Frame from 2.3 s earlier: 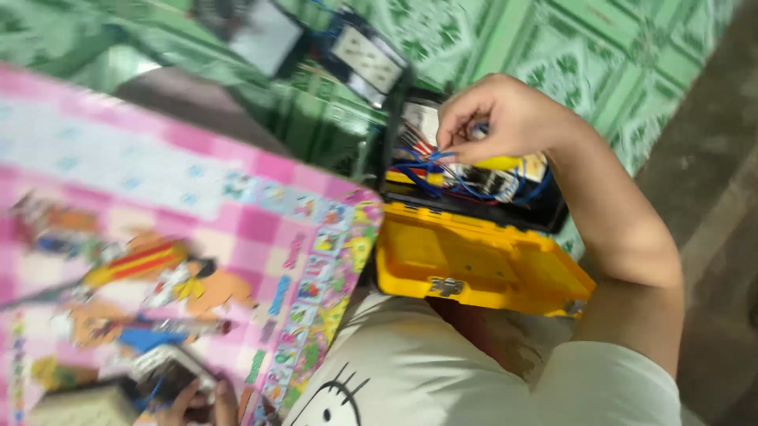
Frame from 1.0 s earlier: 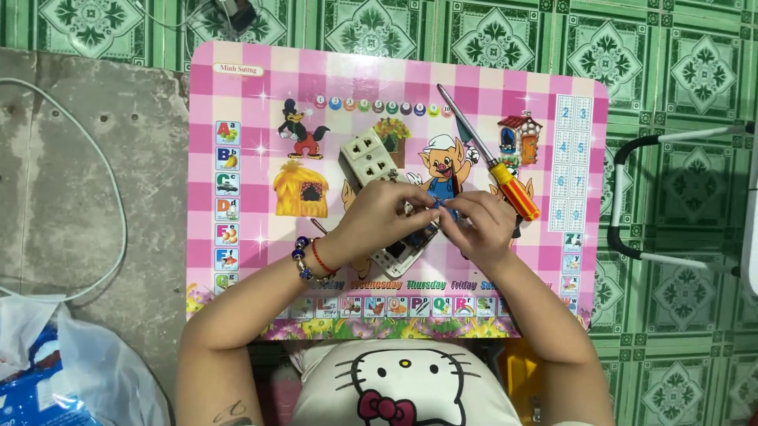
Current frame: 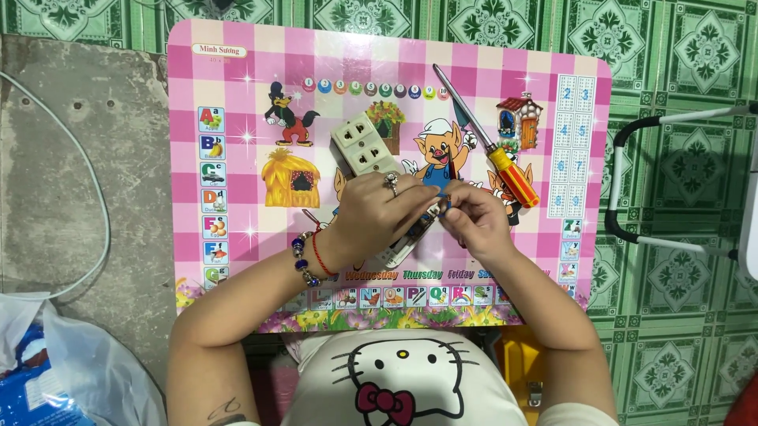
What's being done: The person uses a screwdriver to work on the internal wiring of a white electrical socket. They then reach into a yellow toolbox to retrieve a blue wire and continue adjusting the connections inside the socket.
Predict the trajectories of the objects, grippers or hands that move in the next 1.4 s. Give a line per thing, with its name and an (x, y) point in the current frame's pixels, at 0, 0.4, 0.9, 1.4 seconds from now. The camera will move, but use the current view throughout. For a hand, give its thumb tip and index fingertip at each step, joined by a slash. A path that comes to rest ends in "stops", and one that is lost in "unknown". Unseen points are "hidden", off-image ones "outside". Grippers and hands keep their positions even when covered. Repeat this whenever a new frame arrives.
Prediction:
short blue wire: (444, 202) (449, 204) (452, 212) (460, 220)
left hand: (434, 194)/(431, 196) (436, 198)/(432, 198) (434, 202)/(431, 202) (432, 215)/(432, 220)
right hand: (447, 209)/(446, 214) (455, 213)/(446, 218) (458, 215)/(449, 223) (468, 222)/(458, 231)

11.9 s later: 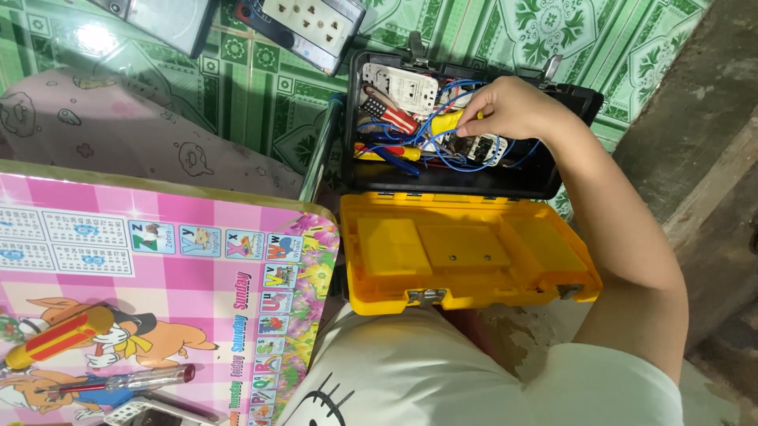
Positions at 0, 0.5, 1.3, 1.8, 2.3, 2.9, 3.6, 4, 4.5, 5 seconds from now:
white open electrical socket: (160, 415) (160, 415) (160, 415) (160, 415) (160, 415) (162, 417) (168, 391) (147, 407) (122, 414) (126, 416)
clear-handled tester screwdriver: (118, 381) (118, 381) (118, 381) (118, 381) (118, 381) (118, 381) (109, 416) (82, 388) (45, 392) (72, 417)
short blue wire: (441, 138) (435, 135) (199, 254) (6, 360) outside stops
right hand: (459, 133)/(457, 129) (452, 139)/(448, 133) (234, 266)/(218, 250) (27, 368)/(9, 359) outside outside (132, 411)/outside (86, 401)/(77, 403) outside/(51, 393) outside/(72, 420)

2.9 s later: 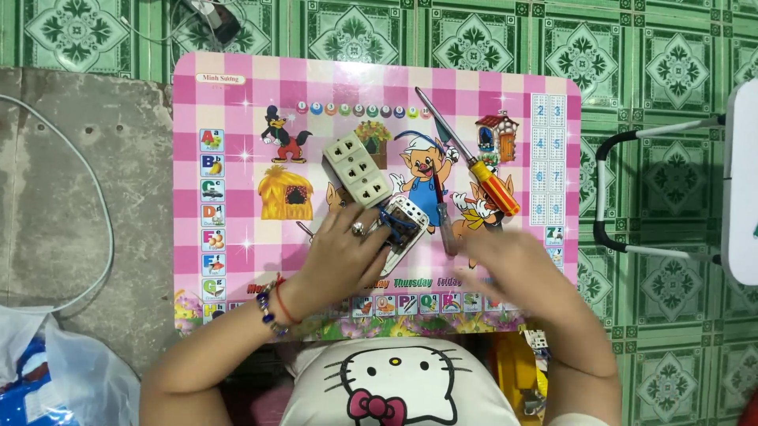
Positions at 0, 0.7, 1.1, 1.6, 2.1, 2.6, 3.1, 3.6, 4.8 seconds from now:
white open electrical socket: (399, 231) (398, 227) (401, 219) (410, 207) (407, 209) (408, 210) (408, 216) stops
clear-handled tester screwdriver: (443, 213) (458, 215) (467, 198) (500, 195) (495, 209) (497, 204) (500, 228) (490, 233) (488, 223)
left hand: (386, 247)/(385, 231) (391, 257)/(395, 217) (395, 247)/(397, 199) (401, 231)/(412, 191) (402, 227)/(412, 194) (400, 227)/(411, 195) (402, 228)/(414, 200) (403, 230)/(414, 200) (399, 234)/(412, 204)
right hand: (457, 286)/(458, 270) (447, 224)/(445, 209) (450, 196)/(454, 194) (499, 201)/(486, 192) (481, 210)/(473, 201) (469, 204)/(469, 193) (480, 225)/(473, 216) (463, 234)/(467, 220) (474, 224)/(468, 214)

